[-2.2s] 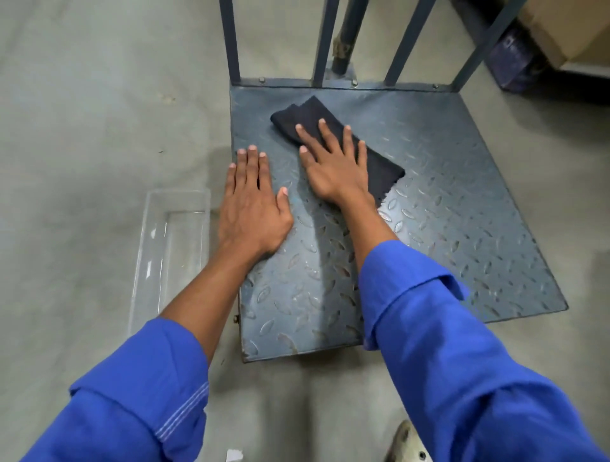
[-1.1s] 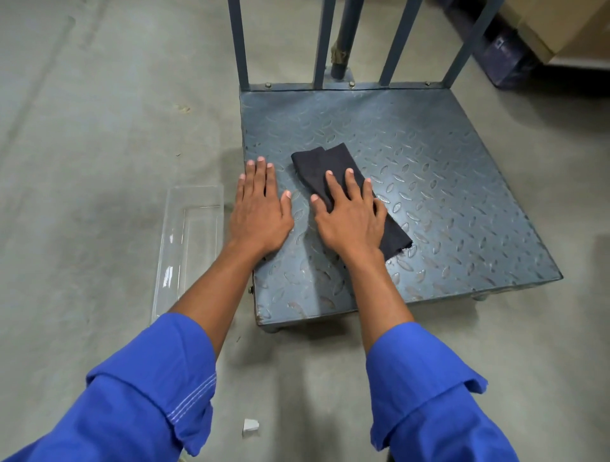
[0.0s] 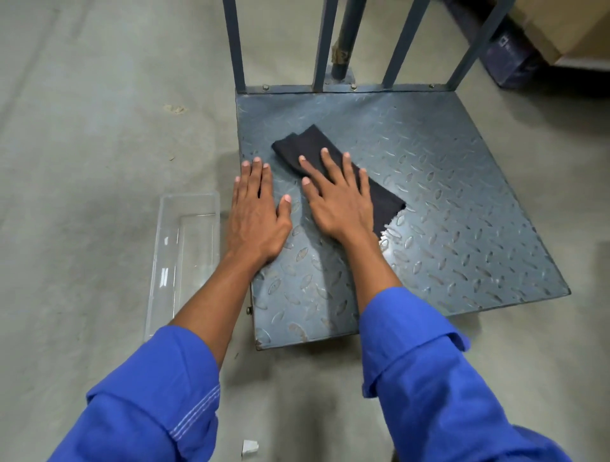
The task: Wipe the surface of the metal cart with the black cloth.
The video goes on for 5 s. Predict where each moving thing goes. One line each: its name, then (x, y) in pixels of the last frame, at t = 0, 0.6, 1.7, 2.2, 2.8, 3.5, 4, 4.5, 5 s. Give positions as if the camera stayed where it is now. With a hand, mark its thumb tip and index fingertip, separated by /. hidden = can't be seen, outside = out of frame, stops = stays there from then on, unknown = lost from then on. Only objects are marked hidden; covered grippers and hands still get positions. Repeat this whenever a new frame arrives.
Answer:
black cloth: (338, 181) (387, 158) (266, 163) (295, 159) (297, 306) (286, 258) (339, 292) (379, 293) (453, 280)
left hand: (284, 191)/(260, 158) (305, 188)/(274, 158) (311, 254)/(281, 220) (295, 260)/(275, 224) (261, 155)/(261, 129) (273, 169)/(289, 147) (294, 203)/(294, 171) (352, 222)/(348, 186) (432, 225)/(433, 192)
right hand: (307, 176)/(306, 152) (355, 145)/(361, 126) (233, 180)/(223, 184) (273, 169)/(255, 154) (258, 308)/(251, 275) (239, 253)/(233, 238) (330, 298)/(336, 273) (369, 300)/(376, 271) (449, 278)/(469, 254)

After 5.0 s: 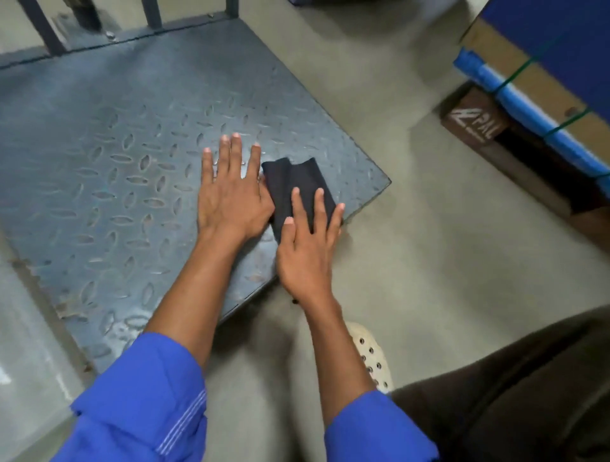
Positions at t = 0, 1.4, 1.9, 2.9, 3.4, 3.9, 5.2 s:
black cloth: (300, 214) (326, 119) (269, 57) (365, 183) (354, 191) (309, 220) (133, 253)
left hand: (262, 170)/(251, 135) (268, 107)/(253, 80) (241, 69)/(228, 44) (302, 173)/(292, 141) (300, 178)/(294, 147) (180, 232)/(187, 191) (50, 216)/(36, 213)
right hand: (296, 214)/(304, 184) (309, 100)/(314, 84) (250, 36)/(256, 24) (377, 169)/(374, 173) (350, 196)/(353, 186) (295, 204)/(309, 180) (53, 237)/(65, 192)

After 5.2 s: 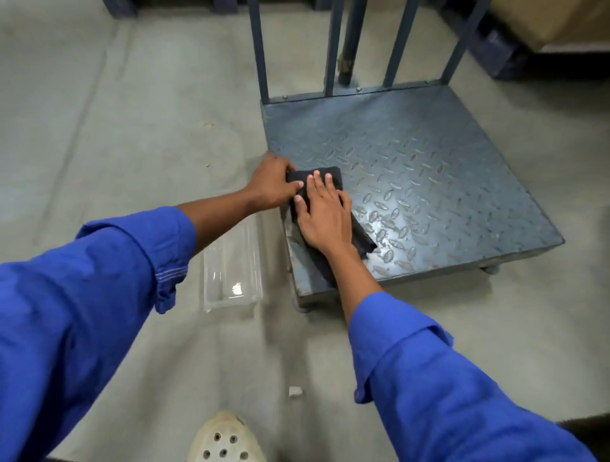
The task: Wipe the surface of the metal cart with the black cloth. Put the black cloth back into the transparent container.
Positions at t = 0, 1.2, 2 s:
black cloth: (327, 221) (299, 204) (225, 238)
left hand: (298, 183)/(291, 179) (281, 159)/(271, 145) (210, 198)/(197, 189)
right hand: (300, 193)/(311, 172) (313, 217)/(319, 212) (237, 260)/(247, 255)

